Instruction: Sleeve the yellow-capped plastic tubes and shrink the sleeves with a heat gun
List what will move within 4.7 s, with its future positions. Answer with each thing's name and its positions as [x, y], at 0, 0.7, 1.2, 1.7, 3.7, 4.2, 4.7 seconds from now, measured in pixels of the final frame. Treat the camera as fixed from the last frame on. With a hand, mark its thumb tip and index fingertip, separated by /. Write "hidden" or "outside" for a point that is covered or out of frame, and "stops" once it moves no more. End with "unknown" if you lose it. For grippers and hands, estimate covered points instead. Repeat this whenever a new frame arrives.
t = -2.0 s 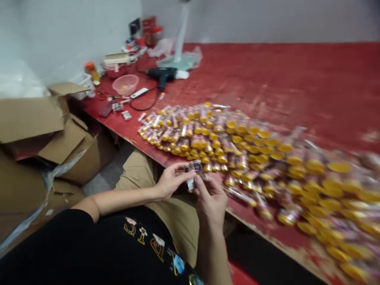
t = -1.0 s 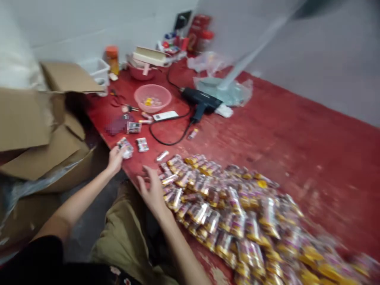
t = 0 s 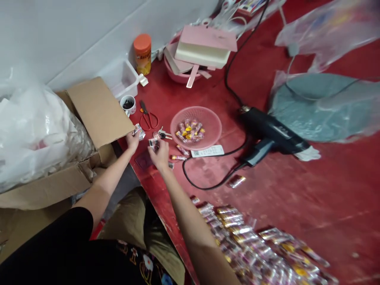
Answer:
black heat gun: [273, 132] [279, 127] [341, 184] hidden outside outside outside
small wrapped pack of tubes: [158, 160] [149, 122] stops
small wrapped pack of tubes: [154, 143] [149, 122] stops
white power bank: hidden hidden hidden hidden [166, 275] [160, 267] [160, 267]
right hand: [151, 148]/[156, 141] [270, 135]/[274, 137] [291, 189]/[295, 194] outside [175, 275]/[169, 271] outside/[205, 278] outside

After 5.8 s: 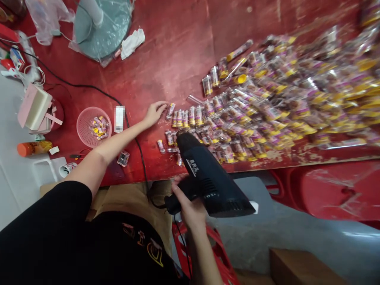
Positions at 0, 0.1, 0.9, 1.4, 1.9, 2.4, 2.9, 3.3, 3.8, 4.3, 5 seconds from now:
black heat gun: [208, 178] [206, 177] [204, 201] [203, 213] [214, 219] [219, 223] [236, 224] [251, 228] [248, 226] [246, 226] [247, 220]
left hand: [166, 105]/[170, 105] [166, 107]/[170, 105] [161, 118]/[167, 107] [163, 132]/[167, 118] [171, 140]/[174, 124] [173, 142]/[175, 124] [174, 139]/[175, 122] [175, 137]/[173, 120] [175, 137]/[172, 119] [176, 136]/[172, 118] [176, 131]/[170, 117]

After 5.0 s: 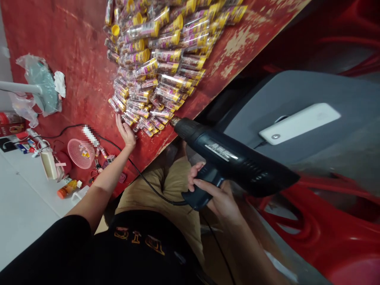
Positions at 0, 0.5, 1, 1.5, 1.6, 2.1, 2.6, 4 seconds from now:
black heat gun: [227, 158] [248, 154] [300, 131] [344, 100] [366, 79] outside [350, 65] [228, 123]
left hand: [124, 121]/[119, 112] [123, 123]/[118, 112] [115, 119]/[110, 110] [105, 119]/[103, 112] [107, 119]/[104, 112] [102, 118]/[98, 113] [100, 112]/[99, 108] [105, 112]/[100, 108]
right hand: [192, 178]/[197, 168] [202, 173]/[211, 160] [228, 158]/[239, 146] [246, 136]/[257, 122] [255, 122]/[267, 109] [280, 92]/[296, 77] [248, 120]/[256, 105] [176, 159]/[187, 145]

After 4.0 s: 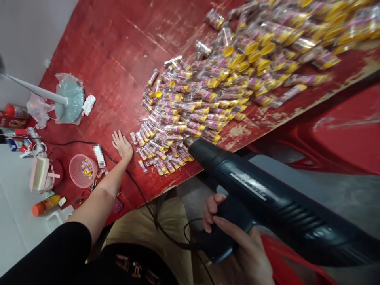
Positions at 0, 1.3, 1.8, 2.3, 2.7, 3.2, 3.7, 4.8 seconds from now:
black heat gun: [261, 199] [188, 211] [188, 212] [200, 217] [211, 217] [216, 214] [227, 205] [178, 95]
left hand: [124, 137]/[119, 131] [126, 139]/[124, 132] [126, 138]/[124, 132] [125, 137]/[124, 131] [134, 159]/[134, 148] [139, 161]/[138, 149] [130, 146]/[128, 135] [125, 139]/[121, 133]
right hand: [212, 214]/[217, 201] [159, 223]/[165, 222] [161, 227]/[167, 224] [168, 232]/[175, 224] [174, 226]/[185, 218] [177, 222]/[189, 214] [184, 214]/[197, 208] [170, 134]/[181, 122]

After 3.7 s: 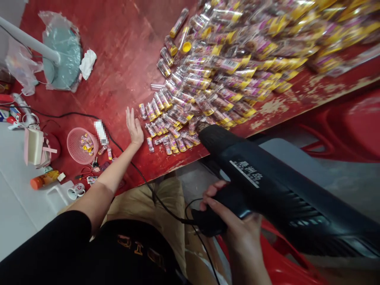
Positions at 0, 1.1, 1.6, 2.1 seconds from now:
black heat gun: [264, 186] [257, 5] [210, 34] [198, 27]
left hand: [136, 119]/[133, 107] [128, 112]/[123, 104] [130, 112]/[126, 105] [130, 114]/[126, 106]
right hand: [204, 194]/[217, 187] [217, 87]/[237, 69] [187, 95]/[207, 81] [180, 90]/[204, 72]

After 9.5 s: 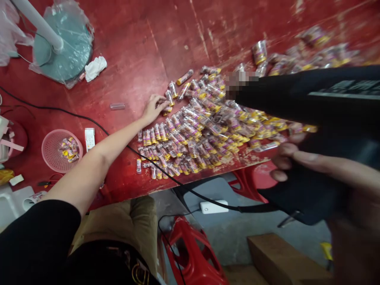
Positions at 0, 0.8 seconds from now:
black heat gun: [330, 111] [252, 89]
left hand: [165, 99]/[166, 102] [140, 93]/[140, 86]
right hand: [284, 148]/[279, 146] [207, 136]/[218, 131]

